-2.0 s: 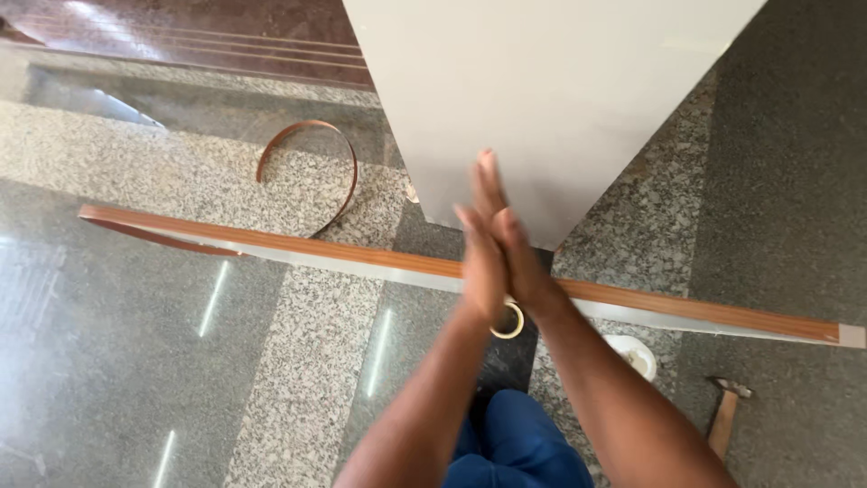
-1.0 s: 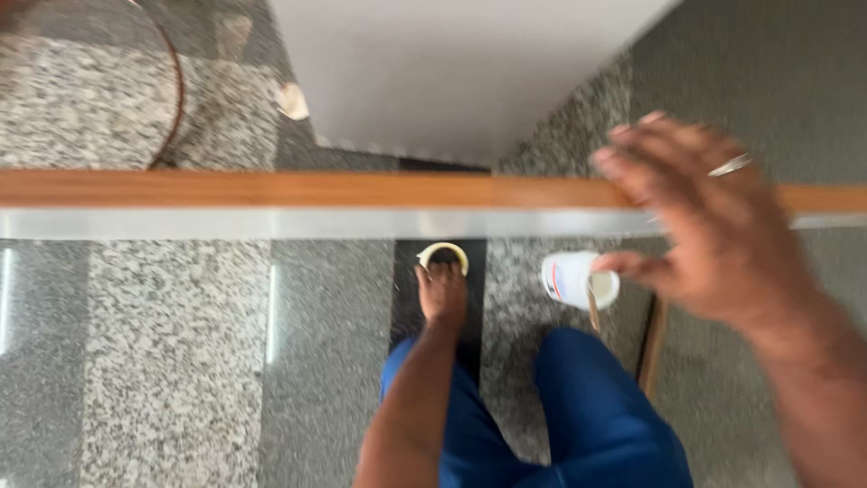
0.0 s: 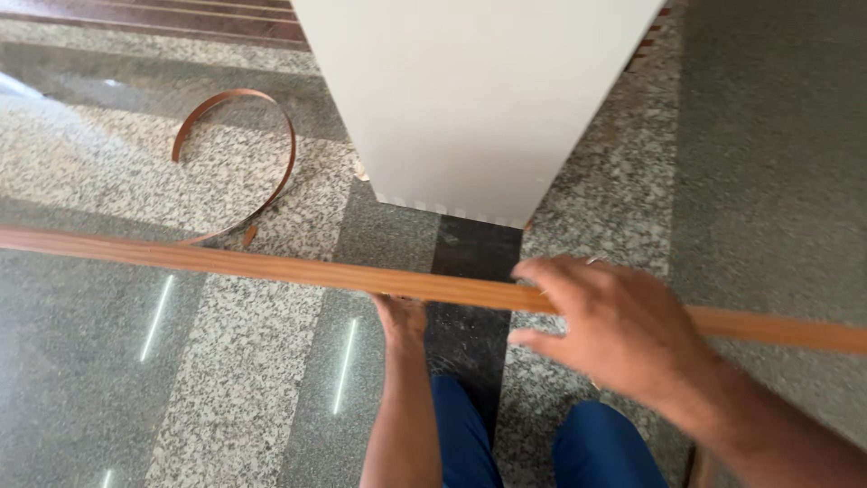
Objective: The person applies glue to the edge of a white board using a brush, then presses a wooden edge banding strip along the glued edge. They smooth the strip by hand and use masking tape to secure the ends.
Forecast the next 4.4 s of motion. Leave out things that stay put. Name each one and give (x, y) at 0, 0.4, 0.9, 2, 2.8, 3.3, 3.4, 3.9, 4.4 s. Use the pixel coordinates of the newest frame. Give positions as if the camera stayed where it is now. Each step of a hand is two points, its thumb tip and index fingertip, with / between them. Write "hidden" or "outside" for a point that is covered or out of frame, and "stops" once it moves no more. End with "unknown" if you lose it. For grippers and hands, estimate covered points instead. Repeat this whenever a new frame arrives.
white board with wood-grain edge banding: (420, 287) (397, 292) (366, 254) (389, 190) (422, 182) stops
roll of masking tape: hidden hidden hidden (392, 255) (677, 350) outside outside outside (821, 245)
left hand: (360, 286)/(377, 270) (384, 272)/(406, 259) (372, 255)/(388, 244) (389, 227)/(388, 248) (677, 396)/(686, 379) outside outside outside (835, 269)/(830, 285)
right hand: (518, 335)/(526, 269) (478, 321)/(479, 282) (479, 300)/(495, 276) (537, 211)/(603, 115) (788, 366)/(772, 351) outside outside outside outside

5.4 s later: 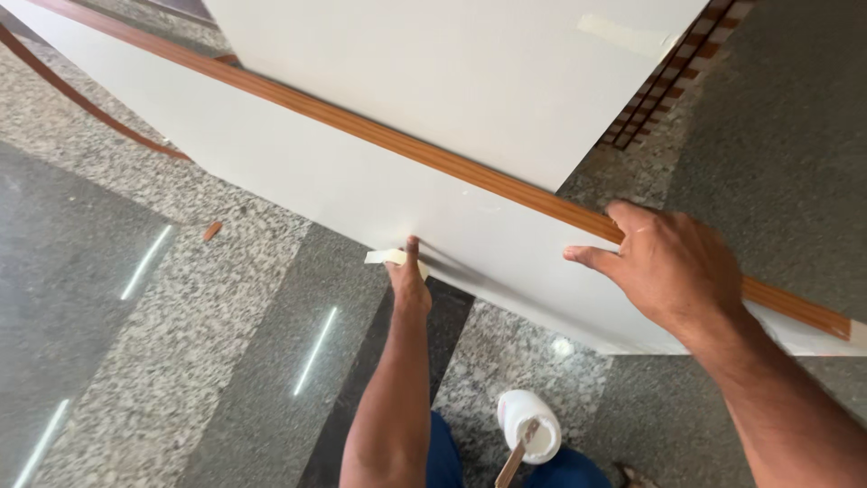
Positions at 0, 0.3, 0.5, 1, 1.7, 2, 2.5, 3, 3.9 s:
white board with wood-grain edge banding: (393, 197) (422, 211) (440, 207) stops
roll of masking tape: (406, 264) (416, 270) (442, 304) (716, 440) outside (852, 355) (787, 349) (766, 355) (727, 359)
left hand: (416, 241)/(398, 252) (420, 245)/(403, 256) (467, 313)/(456, 295) outside/(737, 458) outside outside (799, 344)/(792, 383) (780, 337)/(770, 380) (728, 347)/(741, 380)
right hand: (572, 258)/(619, 218) (612, 268)/(647, 201) outside outside outside outside (819, 284)/(795, 294) (771, 295)/(730, 288) (756, 332)/(789, 307)

